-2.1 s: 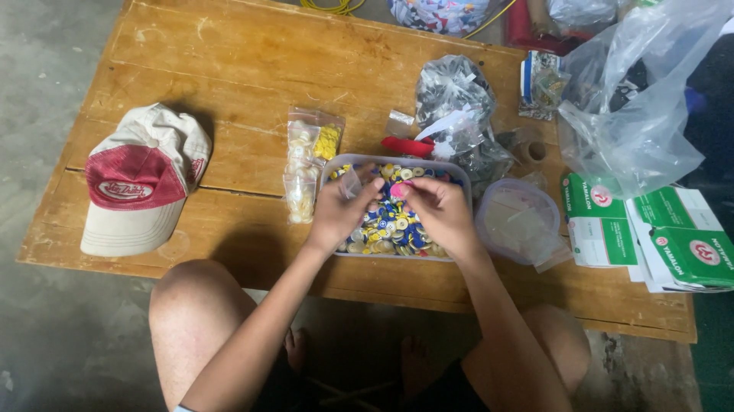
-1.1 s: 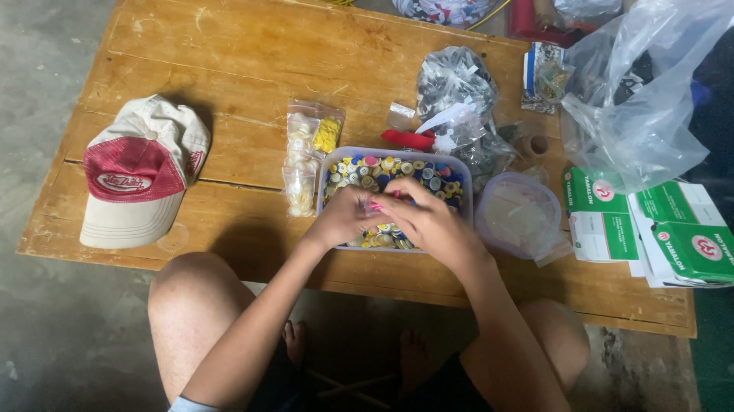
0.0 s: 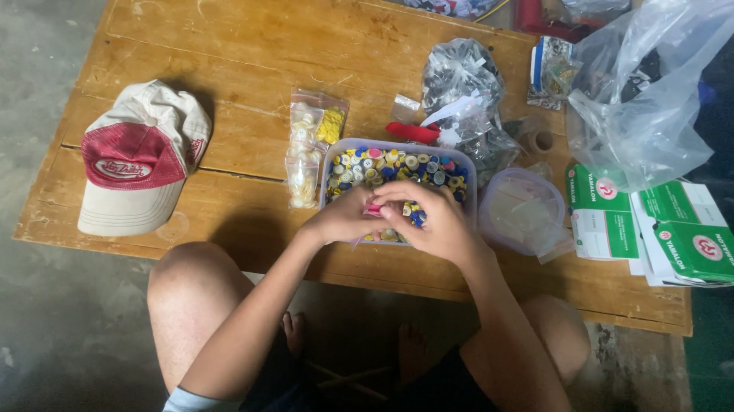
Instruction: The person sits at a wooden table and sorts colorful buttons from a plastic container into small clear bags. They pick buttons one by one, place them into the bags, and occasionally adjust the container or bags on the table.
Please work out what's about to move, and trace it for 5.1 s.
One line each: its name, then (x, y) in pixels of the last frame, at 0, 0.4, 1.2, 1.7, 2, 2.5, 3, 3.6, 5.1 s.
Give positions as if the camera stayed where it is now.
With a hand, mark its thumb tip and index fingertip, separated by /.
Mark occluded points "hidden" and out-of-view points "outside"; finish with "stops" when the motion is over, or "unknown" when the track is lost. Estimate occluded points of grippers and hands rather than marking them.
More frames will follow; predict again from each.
small clear zip bag: (370, 214) (381, 203) (391, 181) (380, 170) (368, 165) (363, 162) (358, 161) (365, 172) (370, 182)
pink buttons: (374, 208) (385, 201) (396, 187) hidden hidden hidden hidden hidden hidden
pink buttons: hidden hidden hidden hidden hidden hidden (419, 171) (400, 172) hidden
left hand: (401, 224)/(398, 225) (402, 223)/(403, 197) (404, 188)/(405, 174) (389, 185)/(390, 160) (377, 178)/(363, 171) (380, 164)/(371, 161) (372, 171)/(372, 171) (380, 174)/(376, 176) (367, 190)/(371, 170)
right hand: (382, 211)/(372, 197) (389, 196)/(381, 190) (415, 168)/(414, 161) (429, 160)/(422, 156) (429, 184)/(443, 167) (402, 182)/(393, 176) (419, 176)/(424, 155) (403, 176)/(396, 172) (395, 178)/(396, 170)

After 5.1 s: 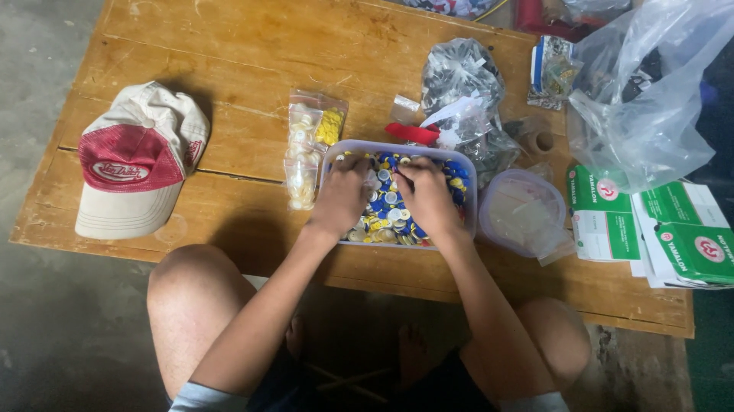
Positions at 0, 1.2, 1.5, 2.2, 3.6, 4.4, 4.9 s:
small clear zip bag: (369, 180) (362, 171) (360, 169) (372, 180) (369, 189) (379, 185) (346, 148)
pink buttons: hidden (391, 173) (391, 172) (388, 175) (372, 186) (377, 189) hidden
left hand: (367, 188)/(371, 168) (386, 172)/(389, 161) (388, 172)/(387, 162) (397, 185)/(388, 179) (389, 196)/(388, 200) (397, 198)/(390, 187) (381, 158)/(363, 151)
right hand: (395, 176)/(395, 167) (396, 173)/(389, 165) (387, 177)/(391, 158) (388, 178)/(384, 164) (380, 193)/(373, 174) (389, 179)/(394, 185) (428, 164)/(430, 164)

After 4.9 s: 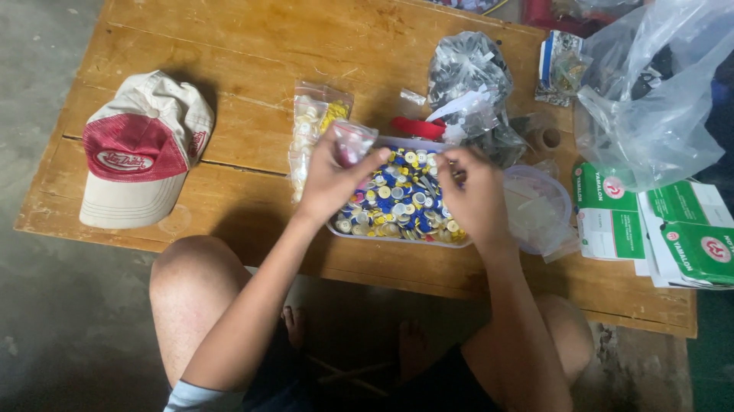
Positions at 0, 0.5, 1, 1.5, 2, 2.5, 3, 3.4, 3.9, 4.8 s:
small clear zip bag: (353, 143) (332, 135) (339, 147) (362, 179) (358, 173) (360, 165) (352, 156) (352, 158) (365, 182) (392, 176)
pink button: hidden hidden hidden hidden hidden (364, 193) (362, 193) (381, 182) (406, 167) hidden
left hand: (389, 153)/(370, 146) (347, 131)/(354, 157) (352, 146)/(357, 148) (365, 203)/(361, 174) (368, 194)/(364, 175) (384, 175)/(384, 167) (378, 152)/(371, 171) (363, 137)/(371, 155) (364, 132)/(387, 175) (401, 169)/(401, 184)
right hand: (435, 160)/(437, 161) (410, 186)/(417, 170) (377, 180)/(366, 170) (376, 184)/(375, 175) (381, 175)/(384, 172) (396, 182)/(398, 171) (363, 199)/(360, 193) (381, 189)/(373, 180) (406, 172)/(406, 162) (406, 171)/(403, 169)

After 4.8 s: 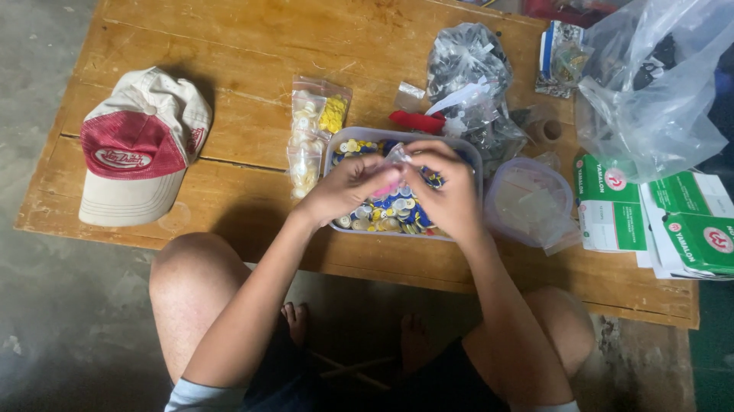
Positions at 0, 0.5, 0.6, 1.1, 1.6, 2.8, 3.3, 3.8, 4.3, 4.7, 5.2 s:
small clear zip bag: (390, 172) (375, 166) (377, 169) (373, 154) (380, 159) (389, 168) (390, 173) (405, 202) (406, 207) (389, 178) (383, 181)
pink buttons: hidden hidden hidden hidden hidden hidden hidden hidden (429, 205) (428, 191) (431, 220)
left hand: (398, 164)/(399, 179) (380, 173)/(380, 180) (380, 173)/(376, 179) (382, 152)/(379, 176) (403, 172)/(378, 158) (408, 186)/(391, 161) (411, 191)/(397, 168) (394, 208)/(412, 191) (394, 215)/(413, 197) (413, 181)/(409, 171) (394, 154)/(406, 169)
right hand: (404, 167)/(401, 164) (426, 185)/(449, 181) (421, 187)/(443, 185) (450, 192)/(446, 179) (466, 214)/(463, 206) (448, 217)/(453, 215) (441, 218)/(439, 209) (438, 217)/(441, 218) (418, 215)/(428, 207) (424, 189)/(422, 190) (432, 226)/(427, 220)

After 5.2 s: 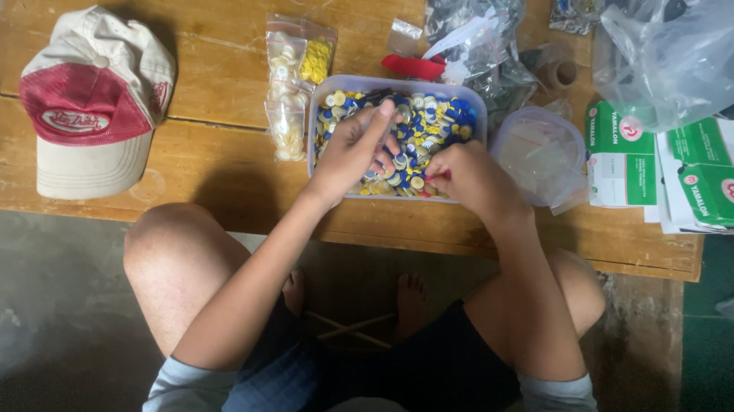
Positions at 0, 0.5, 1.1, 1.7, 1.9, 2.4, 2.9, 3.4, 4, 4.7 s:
small clear zip bag: (376, 137) (380, 148) (389, 136) (392, 138) (392, 140) (316, 88) (350, 115) (365, 134) (351, 135) (363, 120)
pink buttons: (430, 179) (439, 150) (435, 131) (425, 133) (412, 131) hidden hidden hidden hidden hidden
pink button: hidden hidden hidden hidden hidden hidden hidden hidden (401, 147) (408, 127)
left hand: (387, 104)/(401, 123) (386, 102)/(406, 130) (417, 157)/(410, 115) (417, 161)/(409, 119) (420, 162)/(411, 119) (298, 59)/(330, 73) (380, 121)/(370, 123) (372, 135)/(370, 129) (356, 86)/(363, 95) (394, 127)/(381, 122)
right hand: (431, 185)/(425, 179) (442, 156)/(437, 148) (426, 131)/(417, 122) (436, 139)/(414, 105) (417, 134)/(408, 110) (376, 187)/(366, 184) (422, 144)/(403, 137) (429, 158)/(427, 143) (417, 137)/(415, 133) (415, 127)/(407, 121)

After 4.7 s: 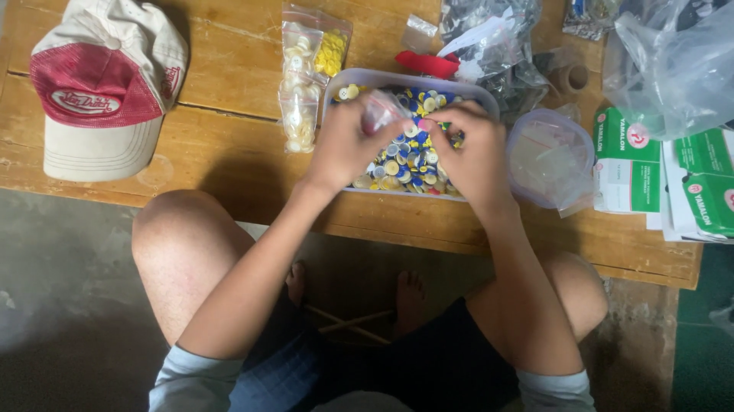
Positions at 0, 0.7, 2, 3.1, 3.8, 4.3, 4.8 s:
small clear zip bag: (381, 114) (351, 89) (363, 102) (368, 109) (385, 119) (392, 127) (354, 108)
left hand: (412, 123)/(398, 117) (383, 85)/(381, 89) (393, 101)/(379, 117) (385, 125)/(370, 124) (408, 132)/(395, 117) (416, 142)/(394, 131) (373, 84)/(370, 129)
right hand: (431, 124)/(424, 118) (392, 145)/(386, 133) (412, 144)/(406, 138) (401, 134)/(396, 125) (415, 123)/(411, 109) (418, 107)/(408, 105) (419, 135)/(452, 118)

